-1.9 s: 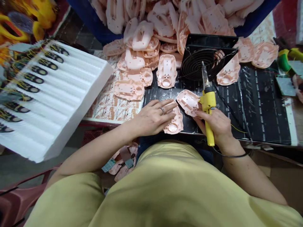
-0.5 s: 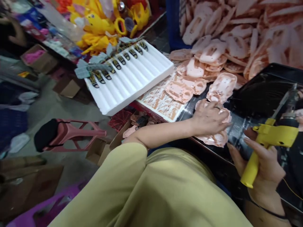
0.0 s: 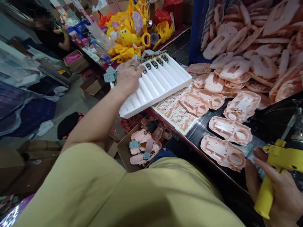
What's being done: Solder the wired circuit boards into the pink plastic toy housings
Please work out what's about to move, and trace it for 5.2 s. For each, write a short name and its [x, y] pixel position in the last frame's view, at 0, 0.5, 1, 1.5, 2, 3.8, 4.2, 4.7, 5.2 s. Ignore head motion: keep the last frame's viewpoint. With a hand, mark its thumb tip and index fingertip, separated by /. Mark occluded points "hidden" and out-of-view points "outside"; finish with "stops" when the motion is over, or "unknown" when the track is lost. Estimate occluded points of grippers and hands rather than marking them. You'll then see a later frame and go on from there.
yellow soldering gun: [279, 159] [284, 161] [268, 147] [287, 154] [289, 156] hidden [278, 201] [295, 210] [302, 218]
green wired circuit board with speaker: [110, 76] [138, 62] [226, 152] [243, 142] [244, 143] hidden hidden hidden hidden
left hand: [152, 76]/[150, 74] [131, 64]/[136, 55] [234, 145]/[231, 146] [239, 154]/[226, 148] [244, 155]/[224, 146] [221, 145]/[216, 145] [222, 145]/[216, 144] [221, 144]/[215, 144] [222, 144]/[219, 145]
right hand: [243, 159]/[256, 152] [244, 159]/[256, 157] [231, 160]/[247, 155] [242, 158]/[260, 161] [244, 159]/[259, 164] unknown

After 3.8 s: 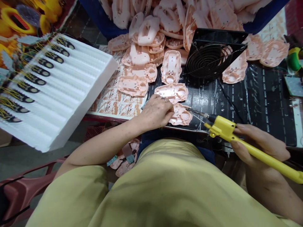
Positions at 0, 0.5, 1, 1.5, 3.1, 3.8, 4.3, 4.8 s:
yellow soldering gun: hidden [211, 128] [219, 127] [223, 129] hidden hidden [183, 84] [209, 91]
green wired circuit board with speaker: hidden hidden hidden hidden outside outside [40, 105] hidden
left hand: [171, 112]/[169, 114] [171, 112]/[169, 114] [171, 111]/[168, 114] [170, 111]/[169, 114] [161, 112]/[162, 111] outside [46, 57]/[62, 72] [170, 94]/[173, 95]

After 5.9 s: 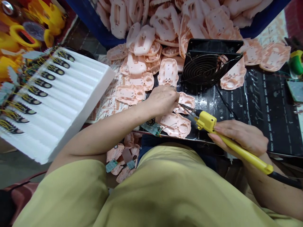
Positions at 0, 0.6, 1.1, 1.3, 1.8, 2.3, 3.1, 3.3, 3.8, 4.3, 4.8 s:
yellow soldering gun: [207, 122] [209, 123] [222, 116] [218, 110] [196, 103] [199, 106] [234, 125] [214, 130] [210, 127] [220, 127] [224, 120]
right hand: [210, 134]/[212, 134] [211, 136]/[214, 135] [210, 135]/[227, 120] [203, 131]/[204, 122] [194, 119]/[187, 118] [194, 121]/[188, 120] [230, 143]/[250, 119] [214, 142]/[224, 132] [209, 137]/[215, 140] [218, 138]/[222, 138] [220, 133]/[243, 122]

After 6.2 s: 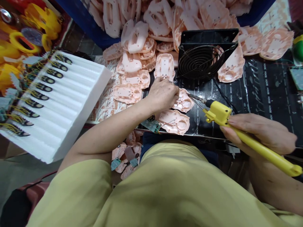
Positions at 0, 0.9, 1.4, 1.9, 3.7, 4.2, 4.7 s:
yellow soldering gun: [220, 114] [220, 112] [230, 110] [242, 108] [192, 107] hidden hidden
pink plastic toy housing: [173, 122] [173, 122] [173, 122] [159, 137] hidden hidden hidden
pink plastic toy housing: [181, 100] [181, 100] [181, 100] [157, 110] hidden hidden hidden
pink plastic toy housing: [127, 93] [127, 93] [127, 93] [127, 93] [173, 121] hidden hidden
pink plastic toy housing: [136, 79] [136, 79] [136, 79] [136, 79] [161, 102] [159, 100] [159, 100]
green wired circuit board with speaker: [151, 125] [151, 125] [151, 125] [141, 130] hidden hidden hidden
left hand: [175, 96]/[174, 100] [174, 96]/[174, 98] [168, 113]/[172, 91] [144, 134]/[151, 119] [160, 117]/[161, 103] [14, 109]/outside outside
right hand: [218, 127]/[224, 125] [219, 123]/[233, 113] unknown

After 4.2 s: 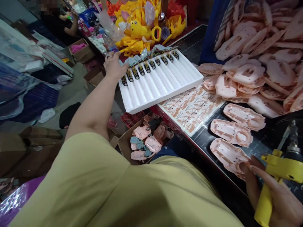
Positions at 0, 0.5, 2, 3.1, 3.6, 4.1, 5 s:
yellow soldering gun: hidden hidden [302, 195] hidden [289, 225] [287, 225] [286, 193]
green and brown wired circuit board: [119, 64] [134, 52] [289, 192] hidden hidden hidden hidden
left hand: [132, 64]/[121, 55] [144, 42]/[146, 44] [281, 151]/[256, 148] [228, 151]/[224, 150] stops

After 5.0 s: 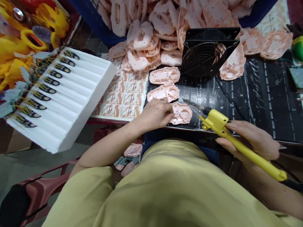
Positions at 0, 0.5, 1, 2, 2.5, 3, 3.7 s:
yellow soldering gun: [203, 115] [198, 105] [218, 128] [215, 132] [218, 124] [221, 117] [194, 106]
pink plastic toy housing: [178, 113] [179, 117] [176, 117] [176, 117] [176, 117] [176, 117] [173, 116]
left hand: [172, 114]/[169, 116] [172, 113]/[170, 114] [169, 113]/[168, 115] [169, 113]/[168, 116] [169, 113]/[168, 115] [169, 114]/[169, 116] [159, 108]/[160, 100]

